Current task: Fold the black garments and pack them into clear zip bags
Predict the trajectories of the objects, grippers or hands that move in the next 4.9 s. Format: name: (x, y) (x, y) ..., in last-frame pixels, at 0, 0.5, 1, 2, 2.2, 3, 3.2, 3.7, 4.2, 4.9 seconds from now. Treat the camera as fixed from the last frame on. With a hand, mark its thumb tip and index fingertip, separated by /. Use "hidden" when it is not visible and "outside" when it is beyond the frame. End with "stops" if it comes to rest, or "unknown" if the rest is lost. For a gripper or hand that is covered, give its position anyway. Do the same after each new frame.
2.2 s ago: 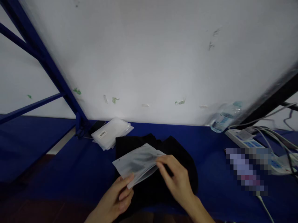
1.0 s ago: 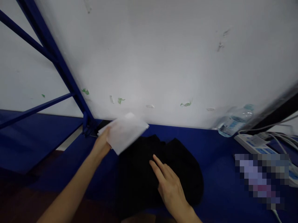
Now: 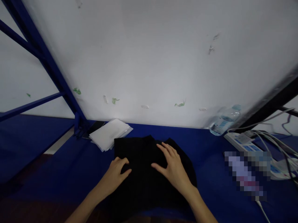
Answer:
black garment: (150, 172) (151, 172) (151, 178) (146, 178) (146, 176) (152, 176) (152, 176) (152, 176) (153, 176) (154, 165)
left hand: (131, 168)/(131, 167) (119, 153)/(119, 148) (112, 175)/(116, 174) (110, 161)/(116, 156) (111, 142)/(113, 141) (139, 164)/(145, 151) (152, 153)/(158, 143) (149, 154)/(151, 140) (133, 204)/(138, 172) (133, 169)/(138, 162)
right hand: (155, 161)/(158, 145) (179, 147)/(185, 139) (183, 149)/(181, 148) (159, 154)/(157, 153) (161, 138)/(161, 139) (169, 150)/(166, 141) (165, 152)/(166, 143) (174, 155)/(174, 142) (168, 183)/(168, 162) (175, 167)/(172, 154)

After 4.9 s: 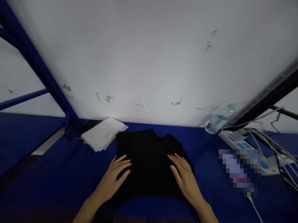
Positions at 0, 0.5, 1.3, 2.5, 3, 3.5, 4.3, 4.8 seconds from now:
left hand: (128, 171)/(133, 163) (129, 170)/(133, 162) (128, 170)/(133, 162) (128, 170)/(133, 162) (127, 172)/(132, 164) (119, 134)/(120, 132) (121, 147)/(126, 142) (127, 166)/(134, 155)

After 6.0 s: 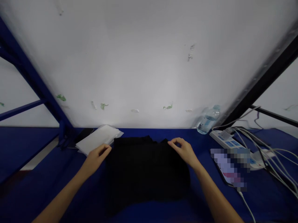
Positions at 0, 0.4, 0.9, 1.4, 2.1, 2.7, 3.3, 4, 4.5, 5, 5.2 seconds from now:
clear zip bag: (98, 140) (98, 140) (98, 140) (98, 140) (98, 140) (98, 140) (98, 140) (97, 140) (123, 154) (117, 155) (118, 153)
black garment: (147, 168) (146, 163) (148, 161) (136, 162) (141, 162) (131, 167) (135, 161) (140, 159) (137, 164) (137, 163) (131, 165)
left hand: (112, 148)/(111, 153) (115, 153)/(114, 150) (117, 149)/(118, 151) (117, 151)/(119, 154) (123, 155)/(122, 154) (119, 150)/(121, 152) (127, 158)/(129, 157) (103, 143)/(103, 145) (131, 166)/(133, 165) (125, 155)/(124, 159) (125, 157)/(126, 159)
right hand: (169, 142)/(170, 145) (172, 149)/(174, 150) (176, 145)/(179, 148) (141, 155)/(142, 157) (162, 147)/(163, 149) (116, 184)/(118, 166) (142, 161)/(141, 157) (141, 161)/(139, 160) (142, 163)/(142, 164) (137, 168)/(139, 162) (135, 180)/(131, 165)

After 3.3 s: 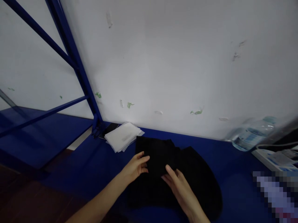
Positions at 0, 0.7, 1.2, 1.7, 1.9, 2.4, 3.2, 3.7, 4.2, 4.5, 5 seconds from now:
clear zip bag: (123, 136) (123, 135) (147, 153) (141, 153) (143, 151) (144, 151) (150, 156) (148, 156) (152, 160) (154, 160) (150, 159)
black garment: (158, 162) (163, 162) (161, 166) (160, 166) (154, 165) (150, 157) (151, 158) (150, 158) (152, 162) (155, 162) (151, 160)
left hand: (150, 157)/(151, 157) (127, 139)/(127, 140) (154, 167)/(156, 166) (149, 154)/(147, 158) (149, 156)/(149, 159) (150, 162)/(153, 164) (154, 170)/(151, 174) (166, 169)/(171, 166) (131, 179)/(135, 178) (147, 165)/(153, 154) (150, 167)/(154, 155)
right hand: (167, 164)/(164, 160) (164, 164)/(162, 163) (167, 166)/(165, 168) (160, 170)/(162, 164) (156, 182)/(153, 165) (156, 160)/(157, 163) (174, 162)/(173, 161) (174, 169)/(170, 167) (175, 168)/(174, 172) (172, 155)/(170, 155) (160, 156)/(164, 159)

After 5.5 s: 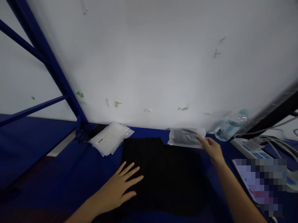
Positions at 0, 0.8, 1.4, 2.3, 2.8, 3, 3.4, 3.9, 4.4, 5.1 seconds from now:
clear zip bag: (187, 138) (194, 140) stops
black garment: (158, 177) (152, 180) (158, 184) (156, 187) (155, 179) (156, 175) (160, 168) (145, 169) (149, 168) (148, 170)
left hand: (134, 193)/(144, 177) (123, 150)/(124, 151) (125, 178)/(131, 170) unknown
right hand: (200, 135)/(199, 138) (162, 148)/(159, 147) (178, 148)/(177, 147) (196, 198)/(193, 198) (184, 154)/(184, 156) (190, 165)/(192, 167) (196, 155)/(198, 158) (154, 160)/(154, 163) (172, 155)/(174, 155) (132, 186)/(135, 169)

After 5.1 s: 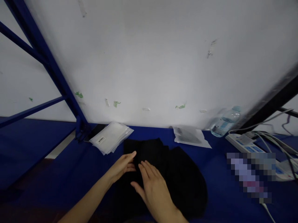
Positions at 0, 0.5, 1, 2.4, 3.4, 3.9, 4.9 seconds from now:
black garment: (148, 166) (149, 157) (155, 161) (152, 166) (147, 166) (140, 156) (137, 155)
clear zip bag with barcode label: (110, 136) (110, 136) (110, 136) (132, 159) (132, 157) stops
left hand: (136, 152)/(137, 158) (141, 159)/(141, 157) (124, 141)/(122, 139) (140, 160)/(141, 163) (138, 160)/(141, 163) (138, 163)/(140, 167) (134, 169)/(141, 170)
right hand: (134, 181)/(136, 165) (162, 161)/(162, 156) (158, 162)/(159, 167) (156, 165)/(157, 164) (148, 163)/(148, 158) (146, 169)/(141, 159) (138, 164)/(137, 167)

